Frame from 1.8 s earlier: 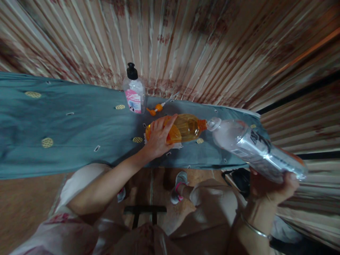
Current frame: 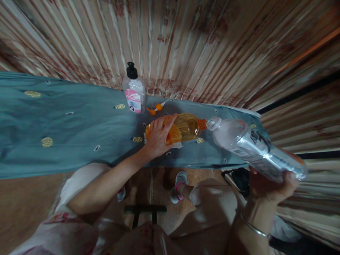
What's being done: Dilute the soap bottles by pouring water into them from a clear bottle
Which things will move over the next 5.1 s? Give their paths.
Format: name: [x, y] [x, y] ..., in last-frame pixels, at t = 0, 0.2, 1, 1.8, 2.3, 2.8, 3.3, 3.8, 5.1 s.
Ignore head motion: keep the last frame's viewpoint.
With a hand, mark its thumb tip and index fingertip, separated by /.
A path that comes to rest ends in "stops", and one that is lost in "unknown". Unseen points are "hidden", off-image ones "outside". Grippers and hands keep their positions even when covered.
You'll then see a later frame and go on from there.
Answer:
right hand: [289, 173]/[287, 158] [289, 173]/[288, 159] [287, 172]/[289, 157] [288, 172]/[288, 157] [287, 171]/[287, 156] [286, 171]/[286, 156] [282, 169]/[280, 158] [281, 169]/[275, 162] [284, 171]/[281, 161]

